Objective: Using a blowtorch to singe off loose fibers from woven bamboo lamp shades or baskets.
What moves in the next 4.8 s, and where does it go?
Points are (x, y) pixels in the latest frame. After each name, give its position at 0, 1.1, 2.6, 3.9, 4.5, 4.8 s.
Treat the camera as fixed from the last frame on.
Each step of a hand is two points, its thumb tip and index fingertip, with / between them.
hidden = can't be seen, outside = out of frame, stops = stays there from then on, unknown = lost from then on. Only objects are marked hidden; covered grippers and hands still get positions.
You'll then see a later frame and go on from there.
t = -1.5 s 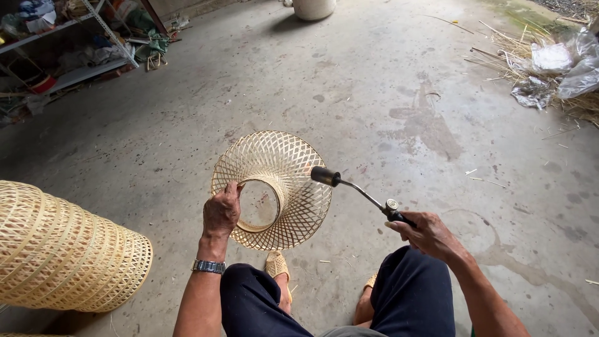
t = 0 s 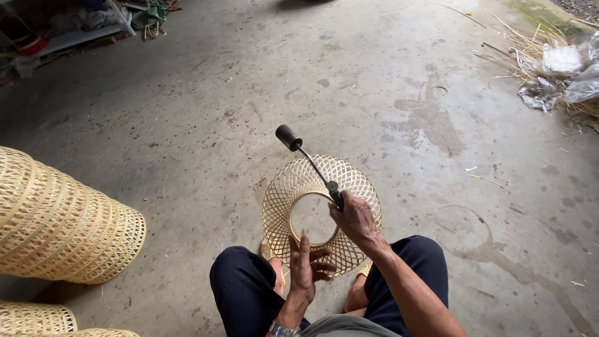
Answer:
woven bamboo lamp shade: (321, 215) (255, 161) (227, 165) (245, 148) (216, 129) (249, 139)
gas blowtorch with black nozzle: (314, 168) (357, 202) (312, 215) (343, 215) (353, 205) (342, 218)
left hand: (305, 237)/(305, 231) (228, 205)/(233, 200) (249, 214)/(225, 203) (205, 203)/(207, 191) (181, 202)/(161, 176) (204, 194)/(205, 187)
right hand: (330, 206)/(343, 203) (381, 239)/(382, 238) (350, 253)/(350, 234) (376, 252)/(379, 249) (382, 245)/(380, 239) (376, 258)/(381, 259)

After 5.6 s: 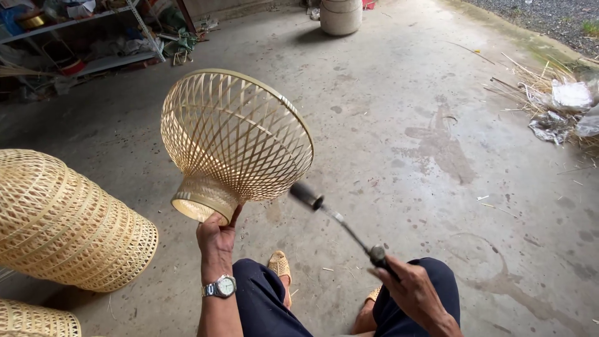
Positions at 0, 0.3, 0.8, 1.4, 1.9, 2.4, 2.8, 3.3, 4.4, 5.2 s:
woven bamboo lamp shade: (234, 143) (233, 143) (235, 141) (208, 143) (237, 151) (246, 148) (248, 148) (236, 139) (231, 155) (253, 163)
gas blowtorch with black nozzle: (349, 231) (351, 226) (347, 225) (358, 215) (363, 213) (324, 239) (354, 231) (360, 223) (377, 214) (373, 223)
left hand: (223, 211)/(217, 197) (215, 211)/(205, 193) (210, 209)/(199, 194) (212, 209)/(206, 193) (216, 216)/(212, 201) (226, 212)/(221, 200) (229, 216)/(222, 200) (207, 210)/(198, 199) (211, 222)/(212, 209) (222, 224)/(215, 210)
right hand: (377, 271)/(379, 264) (382, 267)/(384, 259) (378, 271)/(378, 260) (387, 261)/(385, 258) (382, 253)/(384, 252) (359, 278)/(365, 274) (386, 273)/(384, 270) (389, 271)/(385, 261) (402, 264)/(398, 259) (398, 270)/(395, 258)

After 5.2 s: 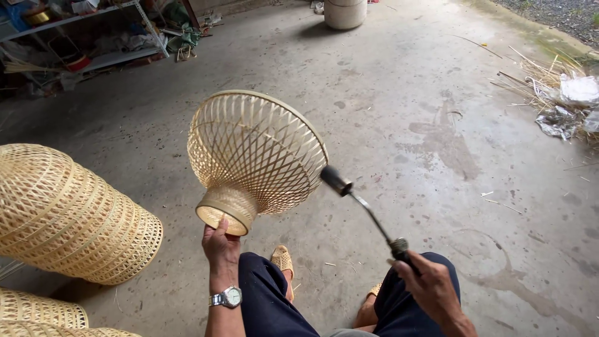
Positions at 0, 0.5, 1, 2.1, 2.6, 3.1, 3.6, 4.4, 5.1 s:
woven bamboo lamp shade: (255, 159) (244, 154) (254, 146) (256, 165) (249, 162) (249, 165) (258, 168) (331, 228) (346, 247)
gas blowtorch with black nozzle: (373, 219) (365, 222) (328, 234) (334, 234) (362, 218) (338, 226) (381, 204) (390, 155) (365, 158)
left hand: (224, 219)/(217, 206) (225, 215)/(217, 202) (229, 209)/(219, 199) (221, 217)/(220, 207) (200, 211)/(203, 202) (202, 206)/(200, 196) (206, 205)/(203, 192) (258, 229)/(264, 216) (290, 260)/(303, 255)
right hand: (398, 266)/(395, 254) (387, 267)/(389, 266) (360, 278)/(357, 263) (363, 275)/(364, 268) (391, 258)/(389, 260) (372, 266)/(373, 262) (415, 245)/(410, 245) (400, 196)/(400, 202) (378, 211)/(386, 211)

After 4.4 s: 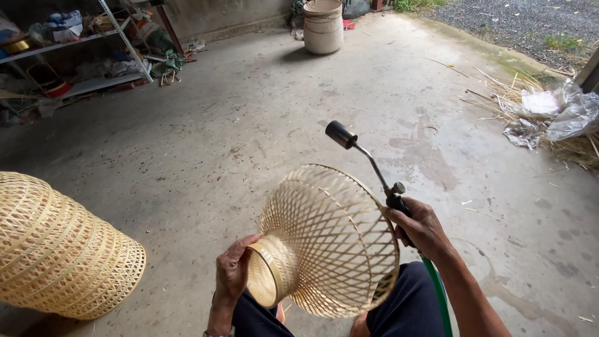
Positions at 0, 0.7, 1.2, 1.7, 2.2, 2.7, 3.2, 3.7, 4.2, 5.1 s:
woven bamboo lamp shade: (323, 243) (339, 262) (324, 232) (273, 209) (268, 203) (256, 207) (265, 204) (278, 230) (304, 251) (276, 236)
gas blowtorch with black nozzle: (376, 170) (352, 173) (369, 193) (343, 252) (339, 230) (359, 204) (357, 204) (359, 213) (363, 248) (354, 236)
left hand: (251, 248)/(256, 235) (283, 280)/(296, 274) (272, 269)/(279, 258) (244, 250)/(242, 241) (235, 244)/(232, 229) (228, 246)/(230, 225) (233, 235)/(246, 211) (257, 239)/(262, 226) (288, 272)/(276, 248) (292, 261)/(302, 246)
right hand: (388, 209)/(388, 215) (368, 225)/(376, 224) (390, 238)/(401, 232) (382, 284)/(382, 271) (376, 263)/(380, 256) (389, 239)/(396, 237) (392, 233)/(393, 228) (390, 245)/(397, 247) (402, 285)/(404, 277) (394, 269)/(392, 254)

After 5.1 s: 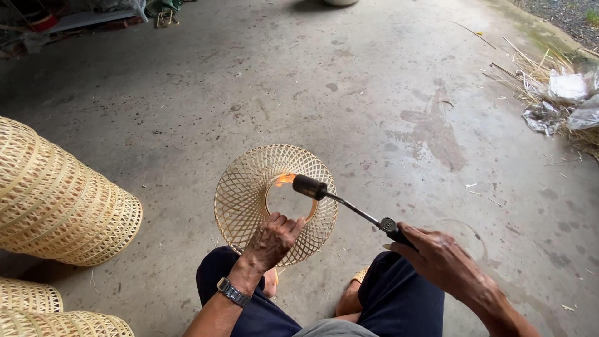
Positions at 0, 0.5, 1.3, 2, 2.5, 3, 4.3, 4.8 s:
woven bamboo lamp shade: (277, 203) (279, 177) (279, 169) (268, 166) (260, 166) (262, 169) (265, 173) (264, 159)
gas blowtorch with black nozzle: (358, 212) (378, 199) (374, 151) (390, 151) (386, 172) (379, 185) (357, 206) (366, 214)
left hand: (291, 229)/(302, 215) (279, 227)/(287, 211) (270, 240)/(278, 220) (259, 239)/(269, 221) (241, 227)/(255, 204) (247, 207)/(244, 194) (240, 202)/(234, 196) (222, 194)/(212, 181)
right hand: (395, 248)/(395, 234) (409, 235)/(413, 226) (405, 186)/(409, 180) (421, 181)/(426, 180) (418, 205)/(418, 199) (405, 221)/(413, 222) (384, 247)/(387, 236) (396, 263)/(398, 241)

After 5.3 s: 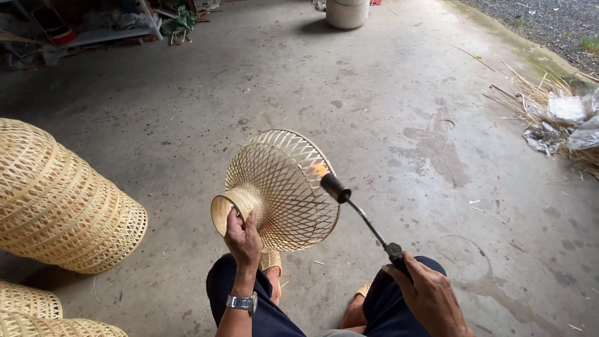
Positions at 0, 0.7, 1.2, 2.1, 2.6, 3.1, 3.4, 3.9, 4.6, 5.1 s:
woven bamboo lamp shade: (278, 192) (267, 191) (279, 191) (270, 200) (275, 188) (271, 186) (272, 188) (268, 192) (281, 212) (303, 230)
gas blowtorch with black nozzle: (368, 223) (374, 229) (377, 227) (370, 234) (376, 232) (357, 248) (364, 242) (403, 237) (407, 227) (350, 188)
left hand: (254, 212)/(243, 205) (247, 215)/(232, 203) (254, 212)/(247, 208) (258, 220)/(237, 205) (256, 220)/(250, 213) (224, 216)/(230, 218) (221, 225)/(235, 220) (233, 227)/(246, 217) (223, 225)/(235, 219) (255, 238)/(263, 230)
right hand: (392, 271)/(401, 250) (396, 273)/(404, 264) (397, 271)/(406, 264) (391, 277)/(396, 264) (397, 275)/(403, 269) (391, 293)/(392, 276) (399, 290)/(401, 277) (430, 284)/(434, 293) (437, 267)/(445, 286) (375, 225)/(374, 223)

